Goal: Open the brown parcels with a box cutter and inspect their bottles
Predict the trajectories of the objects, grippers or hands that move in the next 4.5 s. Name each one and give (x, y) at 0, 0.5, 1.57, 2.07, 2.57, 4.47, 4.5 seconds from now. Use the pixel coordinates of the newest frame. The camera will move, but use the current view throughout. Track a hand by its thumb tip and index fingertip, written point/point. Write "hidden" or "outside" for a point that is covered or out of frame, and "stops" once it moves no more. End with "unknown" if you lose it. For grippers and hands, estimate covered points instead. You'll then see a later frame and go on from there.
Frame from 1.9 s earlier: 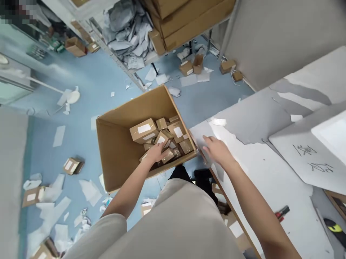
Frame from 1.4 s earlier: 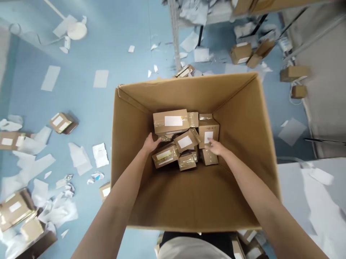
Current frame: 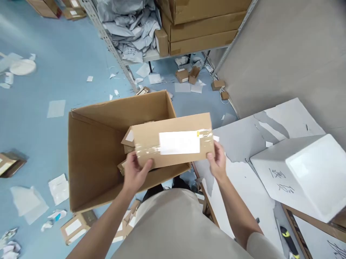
large brown parcel with white label: (173, 141) (232, 144) (222, 147) stops
small brown parcel with shiny yellow tape: (132, 163) (132, 163) (132, 163) (131, 163) (126, 161) (234, 174) (234, 175)
left hand: (152, 159)/(142, 153) (221, 171)/(211, 160) (149, 157)/(149, 156) (126, 168)/(124, 169) (122, 167)/(119, 170) (220, 185)/(213, 178) (219, 185)/(212, 177)
right hand: (209, 153)/(211, 141) (263, 153)/(260, 146) (167, 144)/(167, 133) (141, 163)/(144, 156) (131, 161)/(135, 154) (262, 182)/(267, 173) (263, 183)/(269, 173)

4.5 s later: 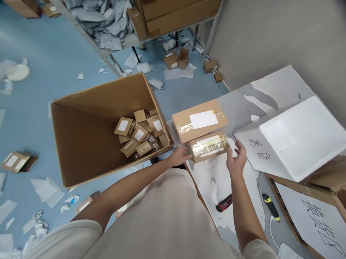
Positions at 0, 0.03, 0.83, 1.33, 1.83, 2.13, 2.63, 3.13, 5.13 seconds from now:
narrow brown parcel with white labels: (140, 134) (140, 134) (140, 134) (141, 135) (135, 136) (122, 133) (137, 151) (237, 198) (222, 181)
right hand: (228, 148)/(235, 139) (227, 147)/(235, 138) (142, 139)/(145, 134) (143, 133)/(145, 128) (138, 130)/(142, 130) (124, 128)/(130, 126) (149, 187)/(163, 163) (251, 232)/(249, 222) (225, 208)/(230, 202)

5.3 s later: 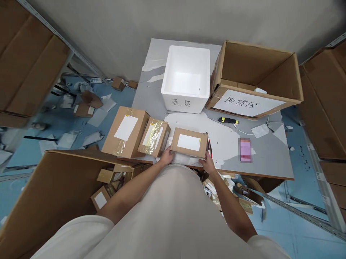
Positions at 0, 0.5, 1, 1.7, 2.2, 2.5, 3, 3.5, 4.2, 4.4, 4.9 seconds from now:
red and black box cutter: (209, 147) (209, 147) (209, 147) (209, 147) (209, 147) (209, 148) (208, 149) (217, 138) (189, 137) stops
left hand: (175, 155)/(175, 147) (176, 144)/(173, 139) (175, 152)/(174, 142) (175, 145)/(174, 139) (173, 156)/(174, 148) (175, 146)/(174, 141) (176, 140)/(173, 134) (180, 149)/(187, 144) stops
right hand: (200, 160)/(202, 150) (206, 146)/(203, 146) (205, 152)/(204, 147) (205, 145)/(203, 143) (202, 158)/(202, 148) (206, 149)/(205, 144) (211, 140)/(207, 141) (215, 143)/(215, 140) (199, 141)/(184, 135) (199, 142)/(184, 136) (201, 143)/(188, 137)

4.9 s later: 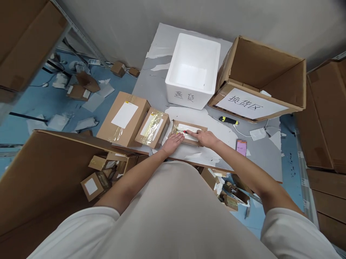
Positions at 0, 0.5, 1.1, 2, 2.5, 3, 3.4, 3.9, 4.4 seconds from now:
red and black box cutter: (189, 133) (213, 140) (217, 149) (212, 158) (206, 141) (209, 149) (216, 148) (214, 150) (209, 146)
left hand: (178, 142)/(184, 138) (176, 142)/(184, 138) (186, 147)/(188, 125) (187, 144)/(189, 124) (191, 144)/(184, 129) (192, 131)/(192, 119) (184, 128)/(181, 122) (190, 146)/(193, 124) (190, 146)/(193, 124)
right hand: (200, 139)/(188, 131) (226, 143)/(210, 137) (218, 153)/(219, 144) (214, 166)/(214, 155) (206, 144)/(204, 143) (208, 153)/(207, 152) (215, 148)/(215, 148) (214, 155)/(219, 147) (211, 161)/(211, 146)

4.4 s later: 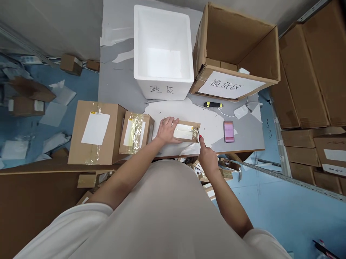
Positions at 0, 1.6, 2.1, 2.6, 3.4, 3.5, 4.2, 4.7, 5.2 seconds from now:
red and black box cutter: (200, 138) (201, 129) (206, 134) (196, 126) (181, 133) (182, 135) (217, 137) (205, 136) (204, 139)
left hand: (181, 142)/(179, 120) (165, 135)/(165, 135) (168, 145)/(165, 139) (176, 143)/(179, 138) (174, 142)/(178, 139) (174, 141)/(178, 138) (176, 143)/(179, 138) (185, 143)/(181, 123) (186, 142)/(182, 123)
right hand: (204, 153)/(202, 137) (202, 132)/(200, 131) (204, 139)/(202, 137) (199, 133)/(197, 128) (192, 134)/(188, 133) (195, 135)/(190, 134) (224, 144)/(222, 139) (209, 147)/(208, 134) (212, 154)/(206, 139)

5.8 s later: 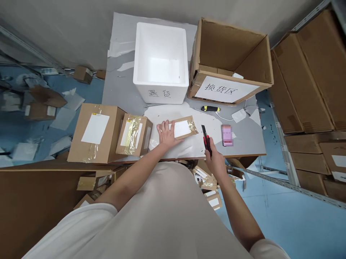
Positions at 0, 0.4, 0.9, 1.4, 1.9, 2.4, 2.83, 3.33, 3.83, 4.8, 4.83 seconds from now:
narrow brown parcel with white labels: (180, 129) (179, 136) (179, 137) (178, 130) (180, 131) (179, 132) (178, 132) (178, 130) (179, 131) (179, 127) (178, 126)
red and black box cutter: (207, 141) (195, 128) (193, 156) (201, 123) (202, 136) (197, 137) (198, 144) (206, 139) (197, 146) stops
left hand: (185, 140)/(175, 122) (175, 148)/(170, 135) (177, 125)/(176, 115) (169, 137)/(158, 131) (180, 142)/(177, 120) (179, 142)/(176, 121) (180, 142)/(176, 121) (179, 145)/(176, 126) (173, 148)/(175, 135) (168, 143)/(168, 123) (167, 142)/(167, 122)
right hand: (205, 151)/(208, 139) (192, 131)/(194, 127) (194, 153)/(194, 154) (201, 128)/(202, 125) (203, 145)/(204, 135) (201, 152)/(199, 137) (202, 158)/(200, 144) (206, 146)/(210, 139) (193, 132)/(197, 122) (184, 132)/(180, 129) (183, 135)/(180, 130)

